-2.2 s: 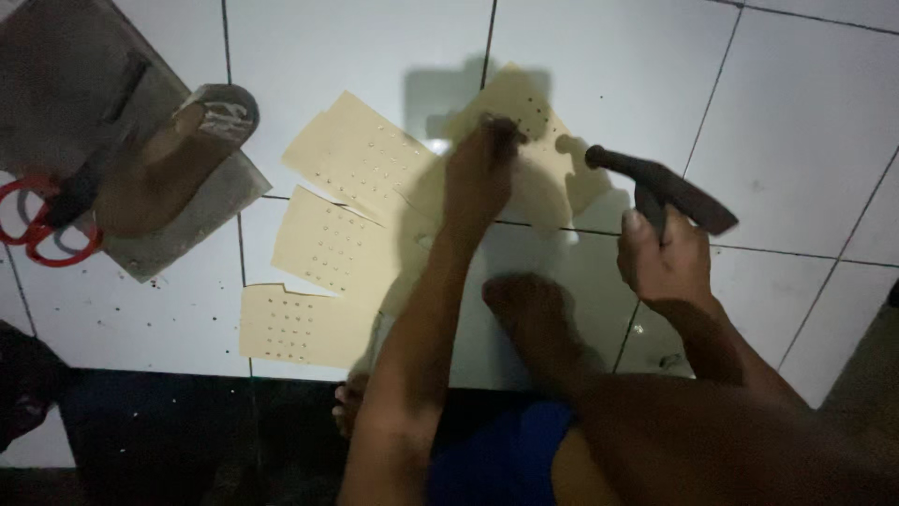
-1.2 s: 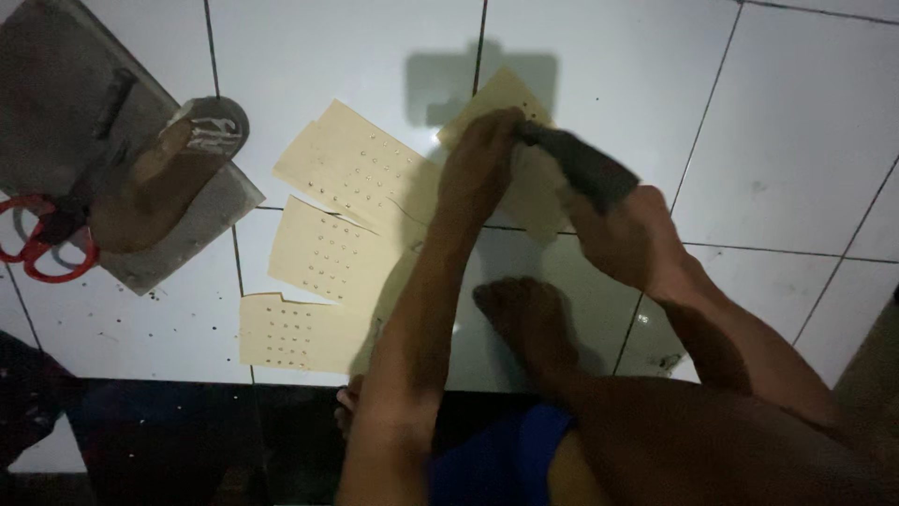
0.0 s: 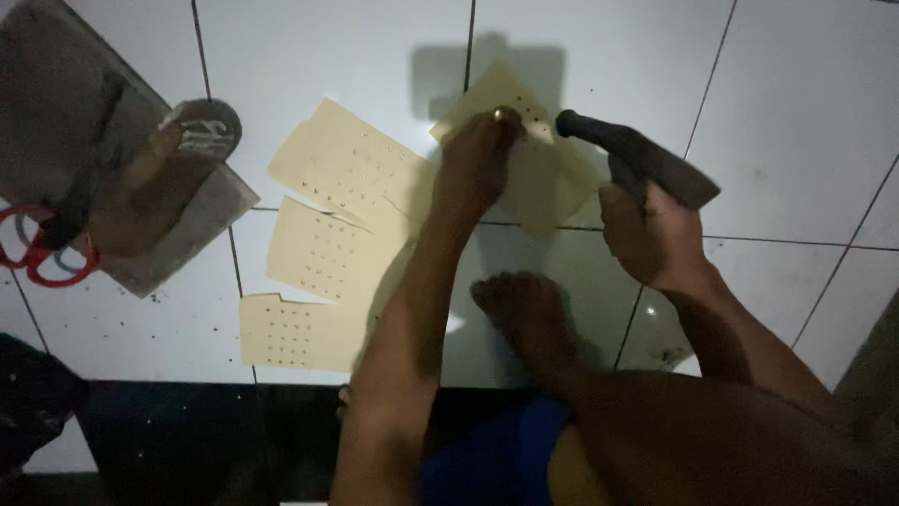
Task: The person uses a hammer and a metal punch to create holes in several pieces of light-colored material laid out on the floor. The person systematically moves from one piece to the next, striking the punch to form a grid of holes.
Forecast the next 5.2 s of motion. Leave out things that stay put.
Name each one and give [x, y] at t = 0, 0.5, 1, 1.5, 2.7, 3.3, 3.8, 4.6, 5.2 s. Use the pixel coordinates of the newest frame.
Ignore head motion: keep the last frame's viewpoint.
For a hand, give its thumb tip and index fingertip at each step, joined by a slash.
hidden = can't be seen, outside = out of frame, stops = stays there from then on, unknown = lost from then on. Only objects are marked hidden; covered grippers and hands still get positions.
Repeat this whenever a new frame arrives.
dark metal hammer: [635, 159] [659, 139] [628, 193] [659, 157] [654, 170] [597, 167] [654, 152] [673, 149] [689, 185]
metal hole punch: [503, 119] [509, 129] [511, 127] [512, 142] [495, 94] [522, 125] [495, 116] [512, 119] [528, 133]
left hand: [510, 134]/[513, 125] [515, 139]/[518, 129] [515, 140]/[522, 136] [524, 150]/[520, 143] [499, 109]/[500, 108] [507, 132]/[518, 114] [504, 123]/[506, 117] [508, 131]/[516, 116] [510, 139]/[525, 119]
right hand: [607, 184]/[599, 163] [630, 177]/[623, 176] [604, 208]/[595, 169] [630, 177]/[615, 136] [631, 194]/[612, 152] [584, 191]/[580, 187] [628, 179]/[626, 206] [637, 179]/[634, 205] [646, 211]/[639, 221]

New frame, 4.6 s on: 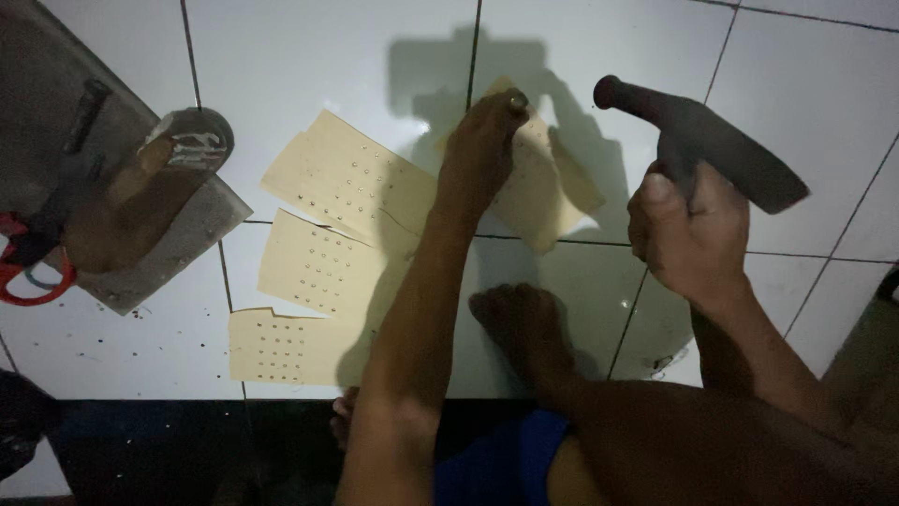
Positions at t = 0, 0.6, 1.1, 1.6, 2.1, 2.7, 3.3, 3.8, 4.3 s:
dark metal hammer: [692, 142] [706, 180] [662, 152] [675, 134] [597, 164] [678, 139] [644, 154] [680, 134] [712, 218]
metal hole punch: [515, 105] [532, 119] [495, 93] [518, 101] [529, 119] [525, 106] [535, 112] [533, 112] [559, 122]
left hand: [511, 117]/[519, 102] [513, 126]/[529, 105] [507, 111]/[513, 100] [519, 114]/[522, 103] [523, 124]/[532, 113] [528, 121]/[526, 114] [527, 126]/[541, 119] [533, 123]/[535, 120] [535, 133]/[548, 119]
right hand: [653, 175]/[648, 201] [661, 207]/[652, 216] [634, 175]/[625, 175] [645, 165]/[641, 188] [599, 190]/[584, 172] [650, 170]/[644, 198] [617, 180]/[609, 151] [649, 163]/[643, 193] [641, 189]/[631, 204]

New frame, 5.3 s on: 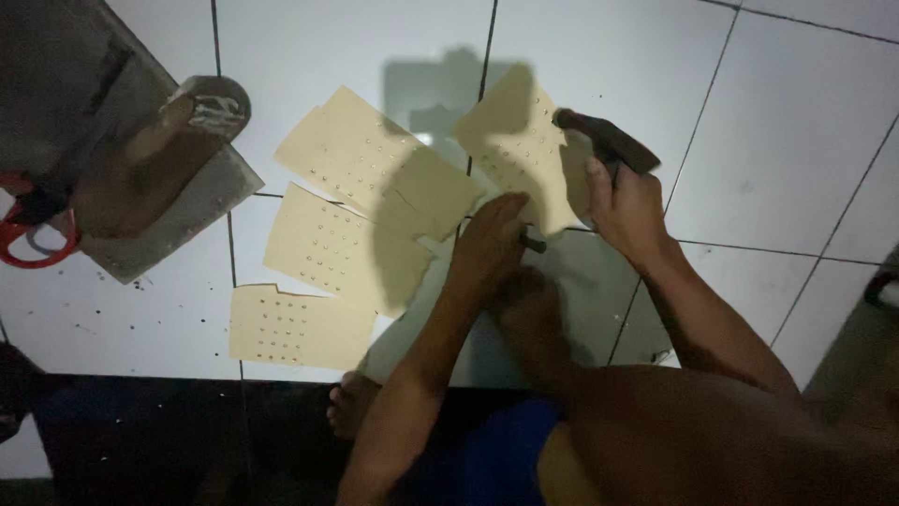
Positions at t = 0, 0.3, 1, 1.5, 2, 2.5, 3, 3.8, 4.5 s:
dark metal hammer: [608, 142] [604, 144] [594, 116] [595, 146] [609, 163] [617, 175] [597, 167] [567, 161] [610, 185]
metal hole punch: [528, 243] [532, 246] [535, 242] [538, 233] [539, 232] [540, 227] [543, 227] [555, 230] [555, 224]
left hand: [519, 245]/[522, 223] [521, 237]/[524, 222] [526, 240]/[527, 231] [528, 237]/[529, 227] [525, 230]/[528, 228] [531, 231]/[532, 222] [536, 226]/[537, 218] [538, 232]/[540, 231] [544, 219]/[546, 214]
right hand: [592, 167]/[593, 145] [588, 169]/[594, 172] [569, 134]/[575, 124] [573, 168]/[574, 149] [587, 181]/[587, 158] [594, 192]/[598, 169] [581, 183]/[583, 159] [559, 181]/[561, 150] [590, 201]/[593, 173]

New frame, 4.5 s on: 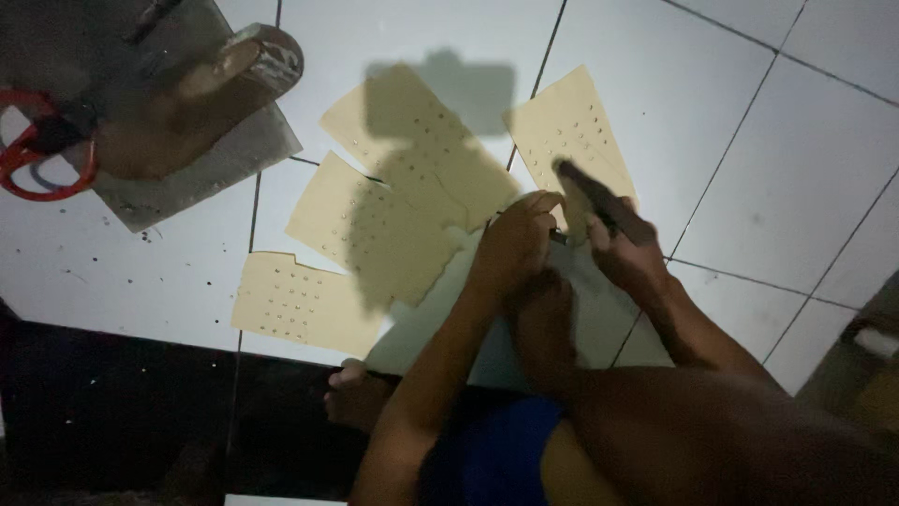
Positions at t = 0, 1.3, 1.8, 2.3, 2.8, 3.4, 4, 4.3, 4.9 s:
dark metal hammer: [607, 204] [577, 179] [598, 150] [509, 144] [486, 120] [484, 89] [493, 116] [514, 127] [539, 155]
metal hole punch: [555, 235] [558, 240] [550, 236] [314, 398] [344, 350] [399, 353] [399, 348] [393, 345] [401, 345]
left hand: [545, 228]/[547, 224] [547, 243]/[555, 237] [540, 249]/[552, 237] [311, 406]/[289, 399] [364, 361]/[345, 342] [417, 353]/[401, 354] [414, 350]/[398, 353] [410, 353]/[399, 352] [416, 346]/[404, 356]
right hand: [588, 216]/[591, 191] [570, 200]/[580, 188] [576, 169]/[554, 132] [502, 169]/[485, 139] [495, 143]/[470, 114] [481, 126]/[497, 123] [494, 150]/[495, 133] [504, 153]/[502, 140] [523, 177]/[525, 159]

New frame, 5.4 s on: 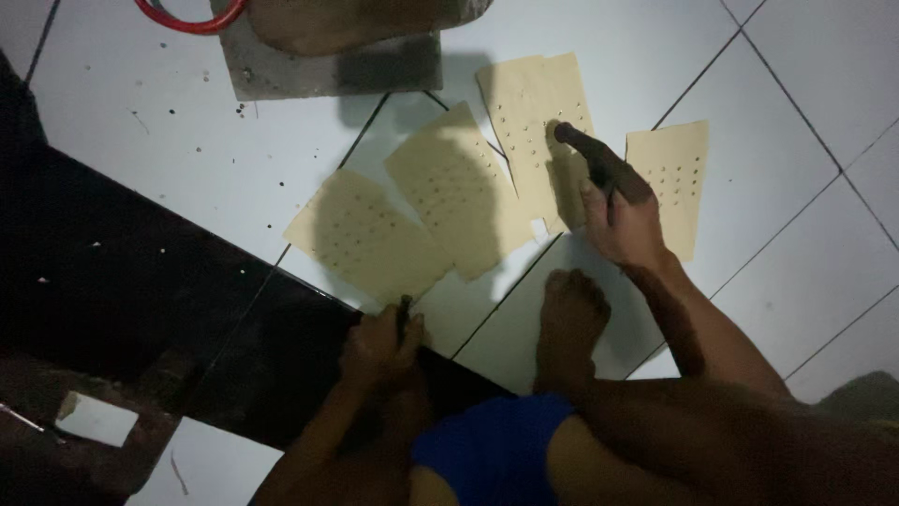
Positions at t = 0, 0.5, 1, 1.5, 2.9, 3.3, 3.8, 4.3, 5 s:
dark metal hammer: [604, 162] [596, 143] [583, 150] [589, 186] [559, 131] [562, 130] [528, 175] [545, 187] [520, 180]
left hand: [419, 323]/[395, 328] [421, 323]/[401, 326] [421, 322]/[400, 323] [421, 321]/[400, 325] [430, 324]/[409, 330] [429, 323]/[408, 323] stops
right hand: [588, 184]/[582, 156] [579, 167]/[570, 143] [572, 182]/[574, 167] [578, 212]/[582, 198] [554, 162]/[560, 152] [544, 156]/[543, 140] [533, 204]/[543, 191] [544, 216]/[554, 207] [529, 211]/[540, 197]

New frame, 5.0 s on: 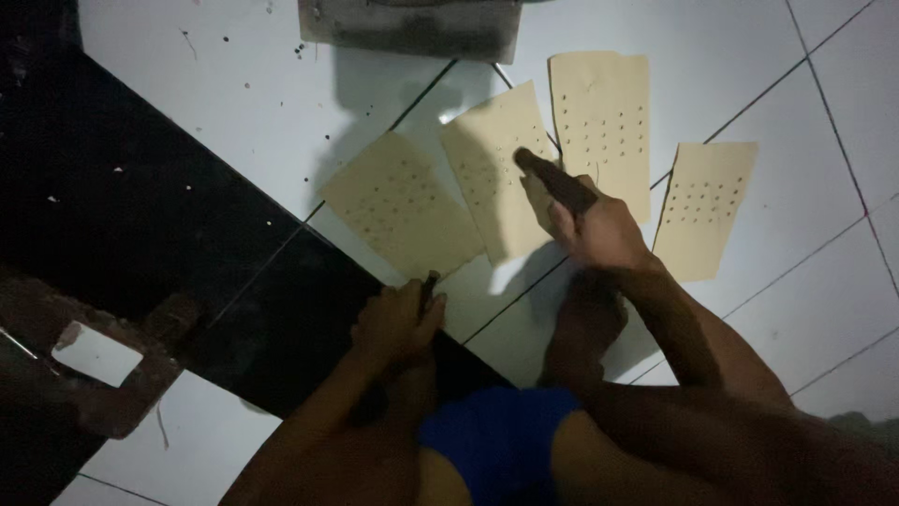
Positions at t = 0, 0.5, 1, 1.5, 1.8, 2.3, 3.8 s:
dark metal hammer: [556, 181] [556, 165] [582, 189] [560, 196] [572, 212] [559, 175] [539, 203]
right hand: [560, 213]/[573, 202] [556, 192]/[568, 183] [563, 204]/[570, 188] [546, 219]/[553, 209] [561, 223]/[567, 215] [549, 202]/[558, 193] [540, 228]/[553, 216]

